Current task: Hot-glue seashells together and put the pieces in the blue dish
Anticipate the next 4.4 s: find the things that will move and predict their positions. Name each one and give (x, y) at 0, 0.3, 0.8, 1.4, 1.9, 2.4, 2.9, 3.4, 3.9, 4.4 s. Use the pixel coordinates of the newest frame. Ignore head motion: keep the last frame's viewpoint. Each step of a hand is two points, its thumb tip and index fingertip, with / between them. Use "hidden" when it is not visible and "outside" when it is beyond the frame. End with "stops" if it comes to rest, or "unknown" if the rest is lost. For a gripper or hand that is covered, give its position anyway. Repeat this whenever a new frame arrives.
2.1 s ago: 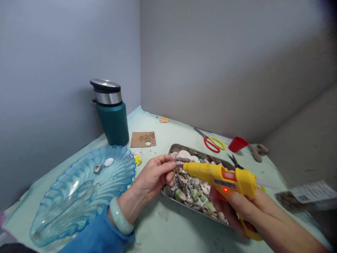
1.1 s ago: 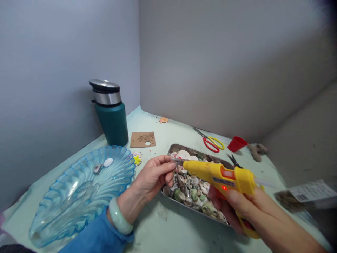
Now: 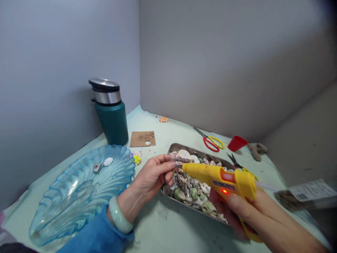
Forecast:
yellow hot glue gun: (228, 182) (228, 184) (228, 182) (228, 185) (228, 185) (256, 183) (216, 196) (213, 196) (207, 195) (207, 195)
slender grey spiral shell: hidden hidden hidden hidden hidden hidden hidden hidden (210, 152) (183, 167)
left hand: (178, 163)/(176, 163) (179, 163)/(176, 164) (178, 163)/(176, 163) (178, 163)/(176, 164) (178, 164)/(176, 164) (175, 160)/(171, 162) (175, 161)/(171, 159) (175, 161)/(170, 159) (177, 161)/(174, 162) (180, 163)/(178, 163)
right hand: (220, 194)/(216, 208) (219, 196)/(220, 214) (220, 197)/(220, 210) (221, 203)/(223, 214) (222, 202)/(217, 206) (253, 194)/(235, 191) (218, 202)/(220, 192) (180, 181)/(184, 185) (214, 159)/(209, 161) (198, 174)/(191, 171)

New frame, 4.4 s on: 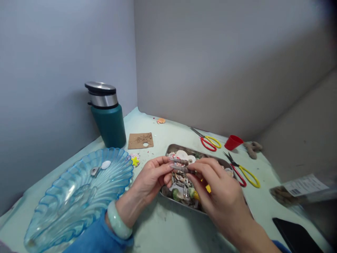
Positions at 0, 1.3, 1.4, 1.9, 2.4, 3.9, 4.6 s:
slender grey spiral shell: (180, 168) (180, 170) (181, 170) (191, 172) hidden hidden hidden
left hand: (177, 164)/(176, 164) (177, 167)/(177, 167) (178, 167)/(177, 167) (176, 164)/(174, 165) (174, 162)/(172, 163) (179, 168)/(180, 169) (180, 169)/(181, 170)
right hand: (195, 174)/(188, 171) (189, 176)/(186, 175) (189, 177)/(186, 174) (194, 173)/(193, 177) (181, 187)/(171, 182) (189, 174)/(183, 169) (189, 176)/(181, 170)

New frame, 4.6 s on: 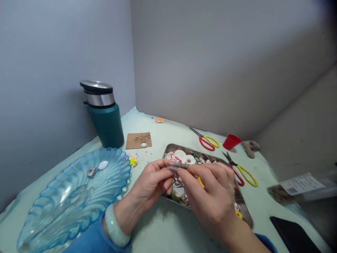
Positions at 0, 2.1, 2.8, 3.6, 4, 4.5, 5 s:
slender grey spiral shell: hidden hidden hidden (185, 167) (175, 167) stops
left hand: (178, 169)/(178, 170) (172, 164)/(170, 165) (171, 163)/(168, 164) (175, 164)/(174, 165) (176, 165)/(176, 165) (176, 167)/(178, 167) (176, 166)/(176, 169)
right hand: (186, 176)/(178, 170) (174, 186)/(167, 185) unknown

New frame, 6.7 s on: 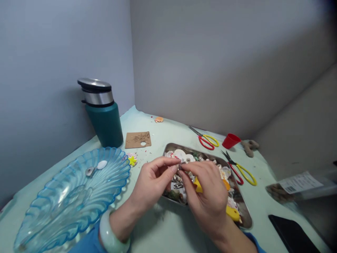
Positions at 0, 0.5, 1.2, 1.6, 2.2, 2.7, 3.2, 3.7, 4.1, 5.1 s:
long brown-grey spiral shell: (180, 164) (177, 167) (180, 168) (182, 170) (184, 170) (182, 169) (181, 172) stops
slender grey spiral shell: (179, 168) (179, 167) (173, 163) (177, 166) stops
left hand: (180, 167)/(180, 164) (178, 173)/(183, 165) (180, 167)/(178, 164) (182, 171)/(180, 165) (180, 170)/(182, 166) (180, 171)/(178, 166) (179, 172)/(176, 168) (178, 172)/(177, 168) (179, 172)/(176, 167) (180, 173)/(176, 170)
right hand: (185, 171)/(182, 169) (187, 172)/(183, 171) (194, 165)/(189, 162) (190, 167)/(183, 167) (186, 166)/(184, 166) (184, 168)/(183, 167) stops

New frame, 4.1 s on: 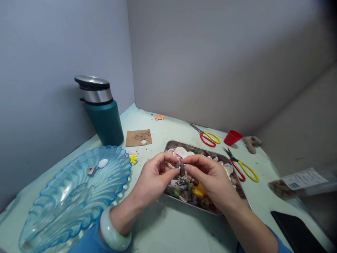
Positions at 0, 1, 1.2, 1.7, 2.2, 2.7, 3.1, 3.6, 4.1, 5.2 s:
right hand: (184, 166)/(182, 164) (184, 167)/(182, 166) (184, 166)/(182, 166) (184, 166)/(181, 164) (185, 163)/(184, 165) (185, 163)/(183, 166) (186, 164)/(183, 167) (186, 164)/(185, 168) (184, 164)/(183, 168) (184, 165)/(184, 171)

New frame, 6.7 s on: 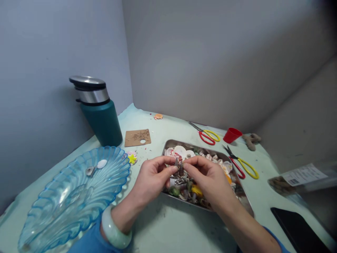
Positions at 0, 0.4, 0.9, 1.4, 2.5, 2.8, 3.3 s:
slender grey spiral shell: (177, 166) (178, 165) (179, 166) (182, 171) (177, 164) stops
left hand: (178, 167)/(177, 164) (179, 167)/(179, 161) (177, 165)/(180, 162) (178, 166)/(178, 168) (176, 160)/(173, 168) (177, 161)/(175, 167) (177, 163)/(177, 165)
right hand: (183, 164)/(183, 168) (184, 163)/(184, 167) (186, 162)/(186, 165) (186, 167)/(184, 171) (183, 165)/(185, 175) (185, 165)/(182, 171) (187, 161)/(182, 164)

